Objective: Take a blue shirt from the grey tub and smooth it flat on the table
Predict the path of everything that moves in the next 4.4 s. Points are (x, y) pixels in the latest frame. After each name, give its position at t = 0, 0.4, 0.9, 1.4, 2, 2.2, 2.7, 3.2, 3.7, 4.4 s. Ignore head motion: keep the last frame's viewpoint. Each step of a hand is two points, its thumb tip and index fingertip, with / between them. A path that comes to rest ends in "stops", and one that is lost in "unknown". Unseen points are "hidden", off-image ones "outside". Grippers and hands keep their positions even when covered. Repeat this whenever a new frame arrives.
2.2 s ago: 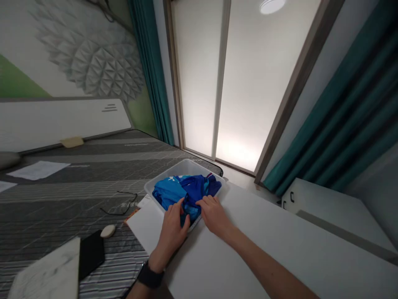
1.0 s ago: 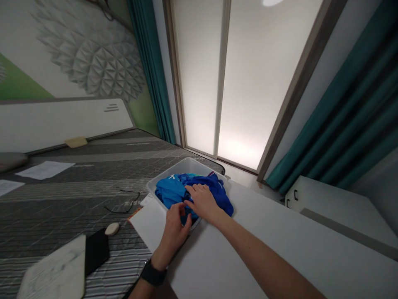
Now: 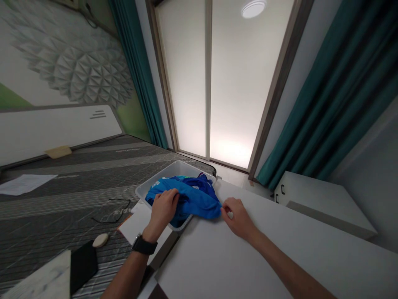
bright blue T-shirt: (188, 199) (193, 206) (199, 203) (243, 216) (255, 251) (252, 254) (241, 247) (239, 247) (246, 252) (289, 272)
dark royal blue jersey: (200, 184) (200, 184) (200, 184) (200, 184) (200, 184) (200, 184) (189, 195) (182, 190) stops
left hand: (178, 195)/(180, 197) (191, 204)/(192, 193) (192, 199)/(203, 193) (222, 216)/(221, 199) (250, 226)/(254, 223) (244, 226)/(249, 222) (202, 204)/(205, 196) (179, 190)/(184, 187) (237, 231)/(241, 219) (270, 224)/(264, 234)
right hand: (223, 208)/(224, 212) (204, 201)/(191, 195) (221, 212)/(213, 189) (259, 209)/(255, 205) (283, 249)/(265, 219) (269, 245)/(252, 230) (258, 248)/(247, 232) (241, 247)/(243, 227) (250, 253)/(250, 236) (336, 276)/(312, 254)

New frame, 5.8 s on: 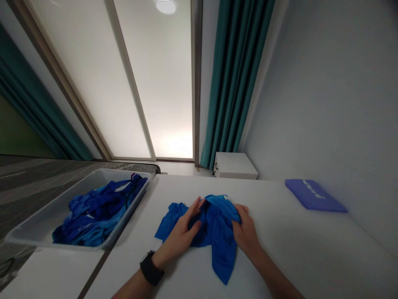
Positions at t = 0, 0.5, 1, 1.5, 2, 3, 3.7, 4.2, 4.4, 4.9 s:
bright blue T-shirt: (210, 226) (214, 227) (207, 220) (208, 211) (203, 180) (204, 206) (211, 206) (209, 201) (211, 196) (212, 197)
left hand: (200, 222)/(199, 197) (198, 213)/(201, 209) (188, 183)/(185, 189) (191, 173)/(191, 175) (186, 145)/(186, 150) (197, 167)/(196, 171) (207, 194)/(200, 193) unknown
right hand: (232, 215)/(225, 208) (238, 211)/(231, 206) (241, 201)/(237, 200) (233, 180)/(229, 181) (237, 153)/(233, 153) (214, 178)/(208, 176) (215, 168)/(216, 170) (232, 163)/(233, 166) (237, 172)/(238, 176) (228, 196)/(229, 204)

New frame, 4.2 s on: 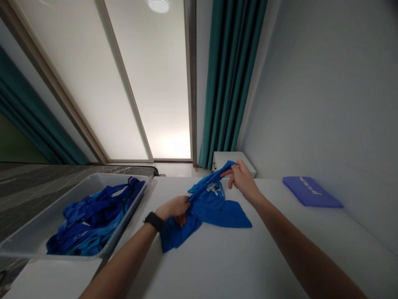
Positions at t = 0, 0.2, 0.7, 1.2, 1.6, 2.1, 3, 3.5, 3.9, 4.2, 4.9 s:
bright blue T-shirt: (210, 203) (211, 197) (212, 198) (211, 178) (208, 170) (204, 173) (207, 201) (205, 214) stops
right hand: (231, 164)/(233, 167) (237, 172)/(238, 176) (228, 197)/(230, 205) (234, 185)/(232, 190) (230, 166)/(227, 168) (228, 172)/(230, 176) (244, 227)/(244, 231) (253, 250)/(248, 253) (247, 255)/(237, 253) (247, 255)/(238, 251) (222, 213)/(216, 204)

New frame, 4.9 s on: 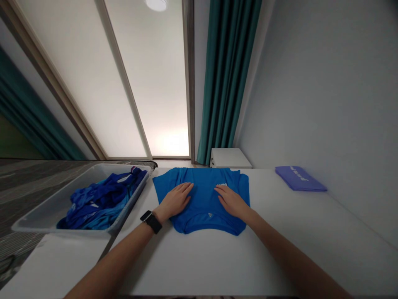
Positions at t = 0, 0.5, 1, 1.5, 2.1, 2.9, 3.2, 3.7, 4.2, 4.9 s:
bright blue T-shirt: (205, 199) (206, 203) (207, 209) (207, 207) (205, 210) (210, 211) (211, 211) (207, 203) (208, 196) (210, 203)
left hand: (190, 197)/(194, 186) (190, 203)/(187, 188) (188, 208)/(185, 193) (201, 242)/(204, 216) (186, 192)/(188, 181) (170, 178)/(168, 173) (172, 174)/(169, 176) (171, 168)/(174, 167) (170, 166)/(171, 163) (163, 184)/(165, 182)
right hand: (219, 195)/(213, 189) (221, 202)/(223, 189) (224, 211)/(225, 196) (213, 222)/(213, 204) (216, 206)/(212, 196) (242, 185)/(235, 181) (245, 178)/(245, 177) (242, 169)/(235, 168) (248, 167)/(242, 164) (253, 189)/(248, 184)

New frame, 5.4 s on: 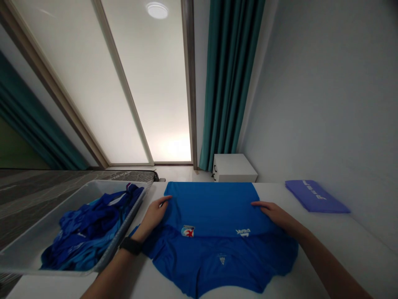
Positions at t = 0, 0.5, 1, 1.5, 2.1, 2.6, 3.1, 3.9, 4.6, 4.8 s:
bright blue T-shirt: (215, 233) (215, 228) (214, 224) (213, 218) (217, 232) (217, 233) (220, 232) (219, 230) (223, 231) (223, 231)
left hand: (166, 201)/(171, 197) (165, 192)/(168, 187) (164, 196)/(168, 191) (166, 192)/(168, 187) (159, 217)/(161, 211) (160, 221)/(162, 214) (160, 223)/(163, 214) (163, 206)/(164, 196) (173, 181)/(172, 182) (169, 180)/(169, 179)
right hand: (262, 207)/(251, 203) (260, 197)/(250, 193) (260, 198)/(250, 195) (259, 194)/(250, 188) (277, 226)/(267, 213) (247, 213)/(242, 200) (186, 207)/(184, 197) (185, 203)/(186, 193) stops

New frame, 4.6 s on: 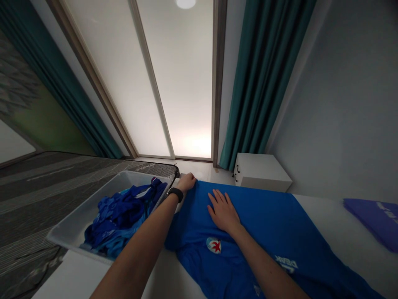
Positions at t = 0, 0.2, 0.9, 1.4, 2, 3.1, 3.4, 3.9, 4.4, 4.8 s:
bright blue T-shirt: (249, 243) (249, 243) (248, 243) (246, 245) (248, 243) (246, 244) (245, 250) (243, 260) (246, 258) (246, 257)
left hand: (194, 178)/(193, 180) (190, 177)/(191, 176) (195, 182)/(197, 179) (192, 183)/(195, 180) (195, 189)/(195, 180) (207, 191)/(201, 181) (206, 195)/(201, 184) (201, 209)/(196, 195) (196, 192)/(193, 183) (198, 194)/(195, 184)
right hand: (208, 205)/(209, 194) (208, 205)/(208, 193) (211, 204)/(212, 192) (233, 195)/(235, 186) (233, 197)/(237, 187) (267, 203)/(269, 192) (268, 209)/(271, 197) (271, 226)/(274, 211) (275, 228)/(278, 213) (249, 215)/(252, 201)

